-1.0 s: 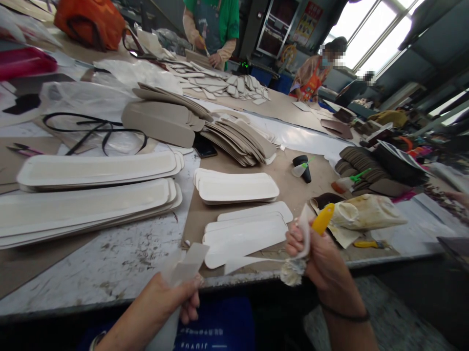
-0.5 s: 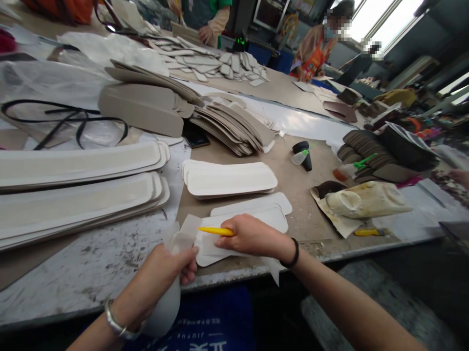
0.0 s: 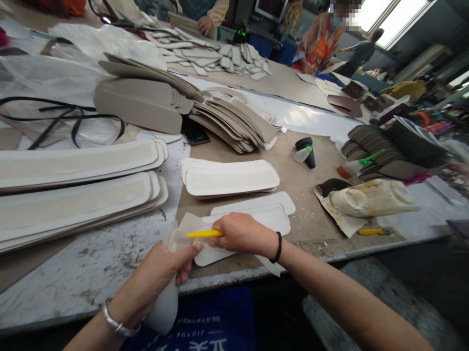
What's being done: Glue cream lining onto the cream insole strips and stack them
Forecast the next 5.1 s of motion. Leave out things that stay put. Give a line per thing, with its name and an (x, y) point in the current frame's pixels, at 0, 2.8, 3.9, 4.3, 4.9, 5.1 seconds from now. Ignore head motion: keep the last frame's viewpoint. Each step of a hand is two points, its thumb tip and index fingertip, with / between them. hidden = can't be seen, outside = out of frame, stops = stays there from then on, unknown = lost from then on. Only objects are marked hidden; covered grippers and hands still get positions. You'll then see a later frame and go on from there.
yellow-handled glue brush: (218, 233) (312, 187) (305, 222) (249, 249) (263, 236) (223, 253)
bunch of cream lining strips: (170, 268) hidden (179, 251) (181, 247) (161, 264) (174, 283)
cream lining strip: (245, 246) (232, 177) stops
right hand: (210, 243)/(215, 242) (304, 171)/(290, 188) (294, 212)/(294, 220) (232, 239)/(234, 243) (246, 226)/(239, 237) (194, 248)/(207, 256)

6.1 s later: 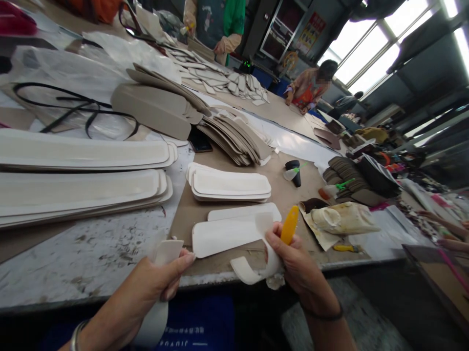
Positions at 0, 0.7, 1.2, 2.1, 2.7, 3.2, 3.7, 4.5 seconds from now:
yellow-handled glue brush: (284, 242) (235, 265) (241, 237) (220, 233) (219, 232) (217, 230) (225, 231) (268, 224)
bunch of cream lining strips: (161, 273) (161, 281) (152, 268) (168, 259) (172, 256) (175, 255) (182, 250) (185, 245)
cream lining strip: (262, 271) (204, 267) (241, 262) (243, 257) (243, 254) (243, 252) (244, 249) (232, 236)
left hand: (199, 251)/(188, 273) (192, 245)/(183, 261) (177, 250)/(163, 265) (201, 239)/(193, 245) (201, 241)/(193, 248) (205, 240)/(196, 250) (208, 236)/(194, 252) (204, 241)/(193, 267)
right hand: (267, 232)/(273, 240) (216, 253)/(221, 269) (225, 242)/(234, 250) (215, 237)/(218, 238) (215, 235)/(217, 236) (214, 233)/(215, 233) (223, 236)/(227, 235) (264, 225)/(266, 227)

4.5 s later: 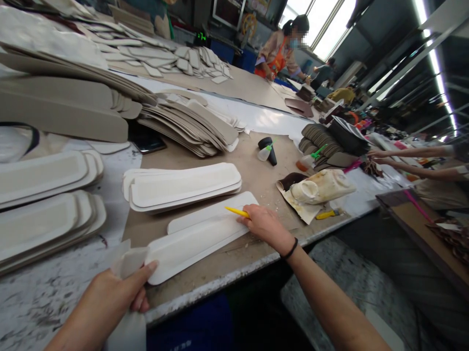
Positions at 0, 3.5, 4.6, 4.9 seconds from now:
yellow-handled glue brush: (245, 214) (337, 205) (225, 227) (252, 216)
bunch of cream lining strips: (129, 281) (125, 283) (121, 286) (127, 278)
cream lining strip: (201, 244) (181, 194) stops
left hand: (161, 263)/(142, 307) (161, 258)/(139, 297) (156, 262)/(134, 303) (157, 262)/(135, 306)
right hand: (241, 218)/(245, 218) (314, 196)/(321, 201) (213, 222)/(220, 225) (245, 211)/(247, 214)

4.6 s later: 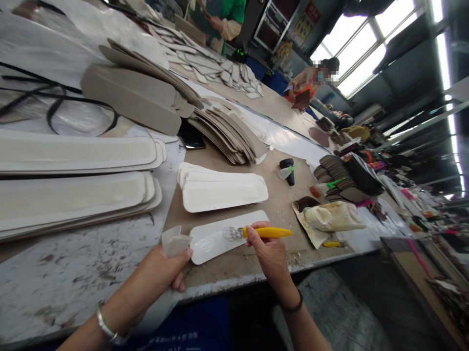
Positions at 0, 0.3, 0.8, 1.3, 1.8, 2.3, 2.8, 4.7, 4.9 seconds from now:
yellow-handled glue brush: (256, 232) (277, 228) (281, 231) (255, 274) (222, 281) (222, 285) (234, 279) (274, 228) (272, 222)
bunch of cream lining strips: (171, 261) (173, 256) (172, 259) (174, 277) (179, 303) (178, 306) (171, 320) (177, 264) (178, 265)
cream lining strip: hidden hidden hidden hidden (190, 285) (191, 290) (206, 276) (231, 238) (230, 241)
left hand: (199, 249)/(179, 279) (196, 249)/(178, 282) (191, 251)/(173, 290) unknown
right hand: (248, 226)/(250, 230) (271, 223)/(271, 226) (276, 227)/(271, 227) (246, 269)/(243, 271) (189, 293)/(204, 292) (192, 291)/(204, 290) (217, 264)/(217, 268) (264, 231)/(262, 234) (265, 226)/(263, 224)

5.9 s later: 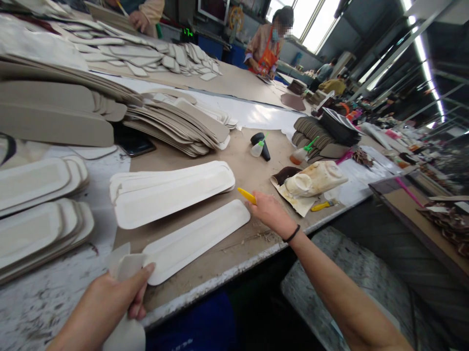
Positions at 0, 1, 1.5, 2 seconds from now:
yellow-handled glue brush: (253, 200) (261, 223) (249, 174) (241, 177)
bunch of cream lining strips: (126, 283) (47, 329) (69, 232) (62, 257)
cream insole strip: (196, 242) (184, 245) (173, 186) (174, 180)
cream lining strip: (196, 241) (185, 244) (174, 186) (174, 180)
left hand: (158, 263)/(136, 305) (107, 262)/(76, 311) (107, 190)/(97, 232) (101, 217)/(120, 229)
right hand: (247, 202)/(250, 202) (244, 209)/(254, 215) (232, 154)/(241, 169) (220, 178)/(229, 190)

